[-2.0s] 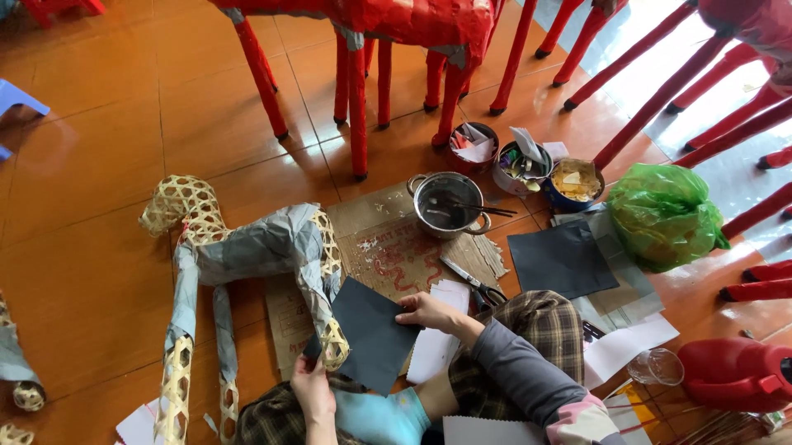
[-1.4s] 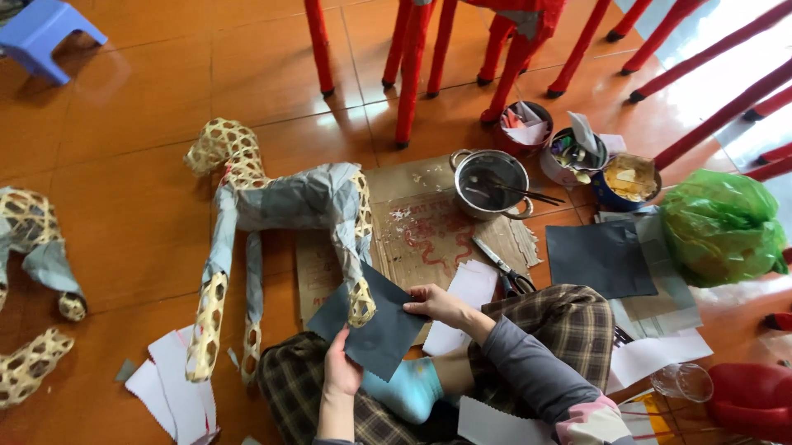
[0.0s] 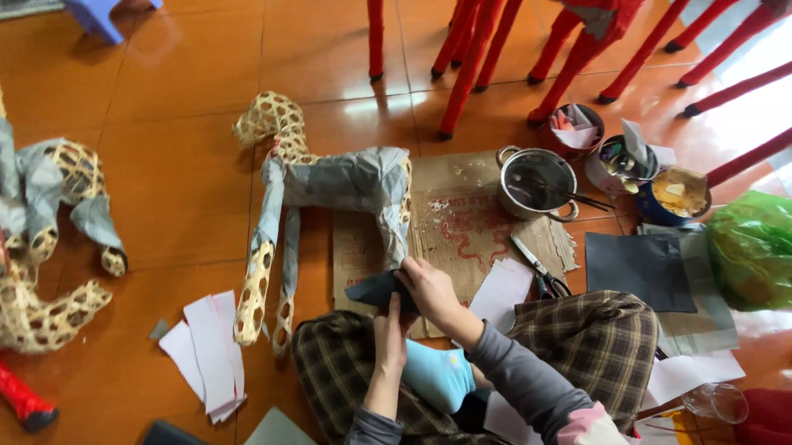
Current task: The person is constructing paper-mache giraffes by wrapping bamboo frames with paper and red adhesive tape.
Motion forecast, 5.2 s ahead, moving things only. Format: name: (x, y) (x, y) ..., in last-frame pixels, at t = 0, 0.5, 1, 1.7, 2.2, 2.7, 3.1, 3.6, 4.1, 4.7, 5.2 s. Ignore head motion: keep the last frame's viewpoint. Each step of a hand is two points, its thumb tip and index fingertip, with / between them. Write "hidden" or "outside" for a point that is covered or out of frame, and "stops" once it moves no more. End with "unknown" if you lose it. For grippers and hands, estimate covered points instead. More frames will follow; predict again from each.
black paper sheet: (384, 292) (409, 302) (427, 305) (422, 304) (417, 307) (417, 307) (416, 305) (414, 307) (410, 309) stops
long red paper strip with white backing: (507, 420) (507, 420) (507, 420) (507, 420) (507, 420) (507, 420) (507, 420) (507, 420) (507, 420) (518, 419) (578, 286)
left hand: (395, 295)/(403, 290) (395, 274)/(403, 264) (415, 278)/(417, 262) (424, 287)/(417, 269) (422, 285)/(419, 269) (419, 286)/(424, 279) (416, 287)/(426, 278) (420, 290)/(422, 274) (416, 288)/(418, 271) stops
right hand: (397, 274)/(410, 276) (398, 275)/(404, 271) (406, 262)/(419, 274) (423, 313)/(443, 306) (421, 295)/(433, 294) (425, 298)/(426, 286) (419, 290)/(419, 276) (409, 277)/(412, 267) (454, 315)/(445, 288) (503, 397)/(519, 395) (554, 228)/(567, 245)

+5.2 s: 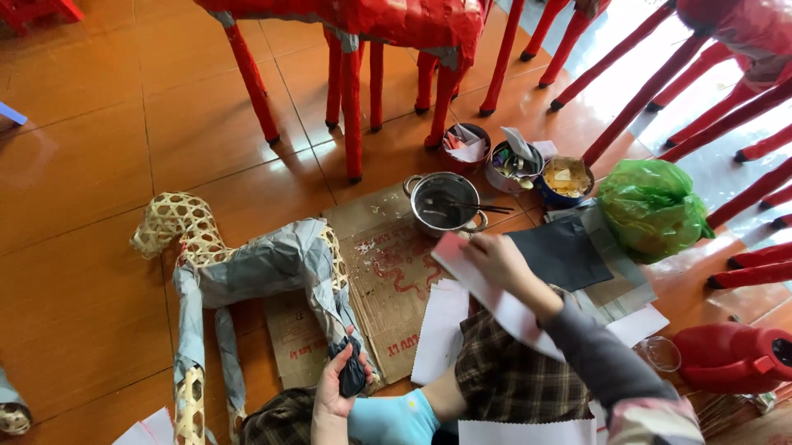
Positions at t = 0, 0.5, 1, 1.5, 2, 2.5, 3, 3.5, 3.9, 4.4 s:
black paper sheet: (349, 368) (347, 361) (352, 361) (357, 362) (361, 360) (360, 355) (359, 353) (354, 368) stops
long red paper strip with white backing: (497, 297) (541, 274) (528, 277) (506, 279) (503, 291) (507, 290) (509, 289) (514, 295) (491, 329) (391, 390)
left hand: (350, 347)/(353, 330) (349, 345)/(353, 329) (350, 342)/(351, 326) (355, 338)/(364, 327) (352, 337)/(359, 323) (347, 332)/(357, 321) (344, 332)/(353, 319) (314, 332)/(303, 331) (399, 354)/(400, 344) (387, 357)/(396, 378)
right hand: (462, 249)/(478, 261) (428, 200)/(431, 202) (422, 220)/(417, 222) (434, 273)/(424, 258) (432, 296)/(426, 286) (431, 299)/(424, 289) (430, 299)/(423, 290) (430, 301)/(420, 296) (410, 326)/(395, 310) (414, 390)/(409, 402)

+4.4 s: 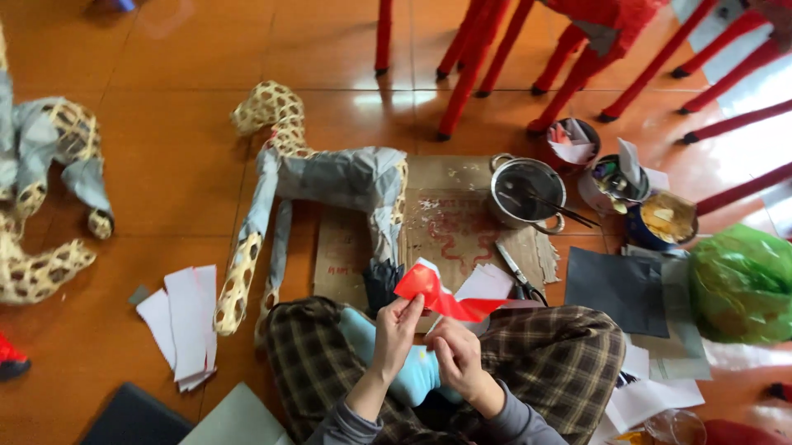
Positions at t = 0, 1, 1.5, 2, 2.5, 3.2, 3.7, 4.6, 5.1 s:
black paper sheet: (381, 283) (381, 283) (381, 283) hidden hidden (393, 305) (389, 306) (383, 306) (381, 306)
long red paper strip with white backing: (448, 300) (421, 271) (418, 270) (419, 269) (432, 274) (451, 304) (329, 253) (390, 248) (446, 248)
left hand: (421, 297)/(422, 319) (378, 279)/(369, 265) (405, 282)/(385, 270) (399, 278)/(392, 275) (387, 283)/(386, 280) (380, 286)/(359, 268) (311, 229)/(272, 208) (391, 271)/(384, 271) (387, 274)/(379, 268)
right hand: (436, 334)/(427, 343) (403, 274)/(409, 280) (403, 282)/(408, 288) (701, 265)/(692, 262) (372, 262)/(389, 252) (373, 259)/(384, 286) (363, 273)/(393, 230) (408, 257)/(409, 256) (539, 232)/(538, 227)

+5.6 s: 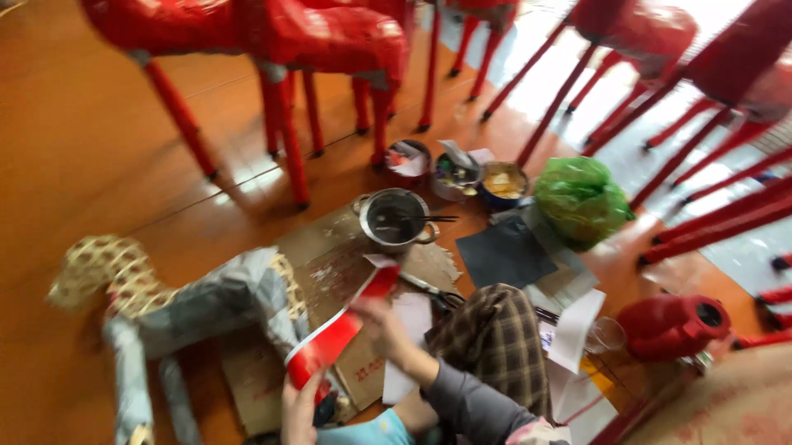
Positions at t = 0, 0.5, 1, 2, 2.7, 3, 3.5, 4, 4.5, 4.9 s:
bamboo animal frame partly wrapped in grey paper: (196, 311) (197, 321) (204, 337) (199, 340) (202, 313) (202, 315) (202, 312) (205, 314) (205, 308) (197, 319)
black paper sheet: (325, 408) (331, 407) (343, 405) (321, 427) (333, 416) (335, 412) (333, 411) (336, 411) (335, 407) (333, 420)
long red paper strip with white backing: (337, 331) (327, 355) (309, 397) (304, 399) (237, 336) (320, 323) (336, 321) (338, 325) (313, 363) (272, 359)
left hand: (322, 370)/(311, 363) (324, 380)/(286, 360) outside/(259, 399) outside (283, 326)/(268, 326) (291, 343)/(254, 330) (319, 343)/(289, 344) (312, 352)/(290, 351) (315, 349)/(272, 339) (231, 333)/(169, 328)
right hand: (360, 319)/(351, 305) (285, 358)/(292, 369) (293, 346)/(283, 375) (263, 360)/(268, 388) (301, 383)/(299, 360) (321, 334)/(325, 332) (386, 290)/(381, 290) (297, 345)/(303, 348) (284, 334)/(294, 347) (280, 360)/(297, 310)

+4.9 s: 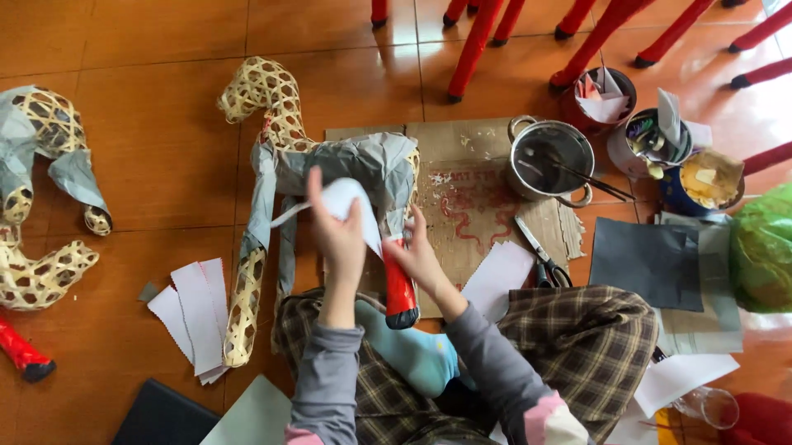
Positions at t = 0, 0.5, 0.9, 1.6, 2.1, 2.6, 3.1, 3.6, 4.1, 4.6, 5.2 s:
long red paper strip with white backing: (377, 241) (420, 218) (448, 216) (442, 219) (434, 221) (403, 241) (399, 238) (403, 236) (400, 224) (400, 226) (401, 232)
left hand: (356, 200)/(312, 169) (416, 223)/(385, 206) (423, 227)/(391, 210) (427, 229)/(392, 211) (414, 231)/(382, 212) (417, 237)/(387, 209) (411, 231)/(382, 191) (410, 230)/(406, 190) (407, 235)/(373, 192) (408, 229)/(380, 211) (411, 233)/(383, 213)
right hand: (381, 244)/(412, 206) (417, 222)/(418, 224) (499, 201)/(498, 205) (510, 198)/(507, 208) (527, 201)/(519, 207) (392, 197)/(390, 218) (398, 188)/(380, 201) (407, 218)/(412, 191) (424, 191)/(424, 189) (418, 183)/(414, 188) (422, 182)/(431, 160)

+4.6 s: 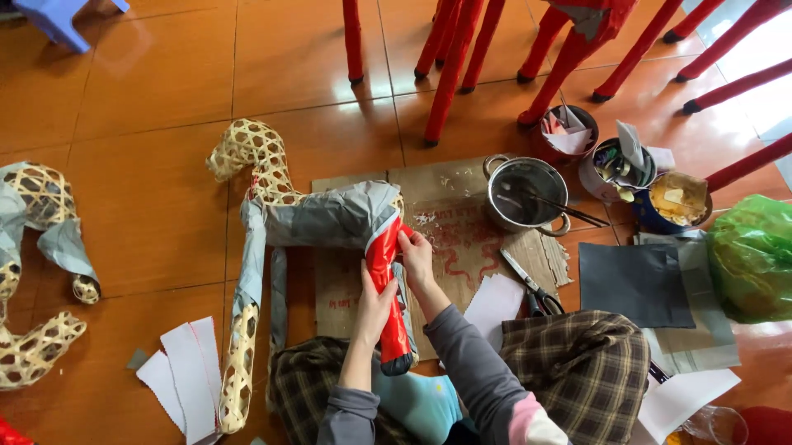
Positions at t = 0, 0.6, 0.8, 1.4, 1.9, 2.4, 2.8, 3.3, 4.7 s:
bamboo animal frame partly wrapped in grey paper: (319, 218) (320, 216) (319, 218) (320, 219) (320, 219) (321, 219) (320, 219) (320, 221) (386, 162)
black paper sheet: (396, 365) (400, 364) (397, 365) (406, 362) (408, 360) (406, 358) (402, 356) (401, 356) (487, 249)
long red paper strip with white backing: (385, 274) (386, 280) (384, 283) (390, 287) (391, 287) (389, 285) (389, 287) (388, 286) (462, 197)
left hand: (393, 278)/(364, 261) (395, 281)/(367, 263) (393, 281)/(366, 263) (412, 315)/(408, 305) (407, 315)/(403, 304) (406, 324)/(409, 316) (363, 361)/(375, 332) (212, 430)/(207, 403) (408, 339)/(411, 337)
right hand: (400, 231)/(396, 234) (403, 229)/(410, 207) (382, 230)/(413, 202) (387, 226)/(408, 210) (388, 225)/(401, 205) (384, 224)/(395, 205) (385, 222)/(403, 202) (396, 327)/(393, 300) (592, 258)/(588, 261)

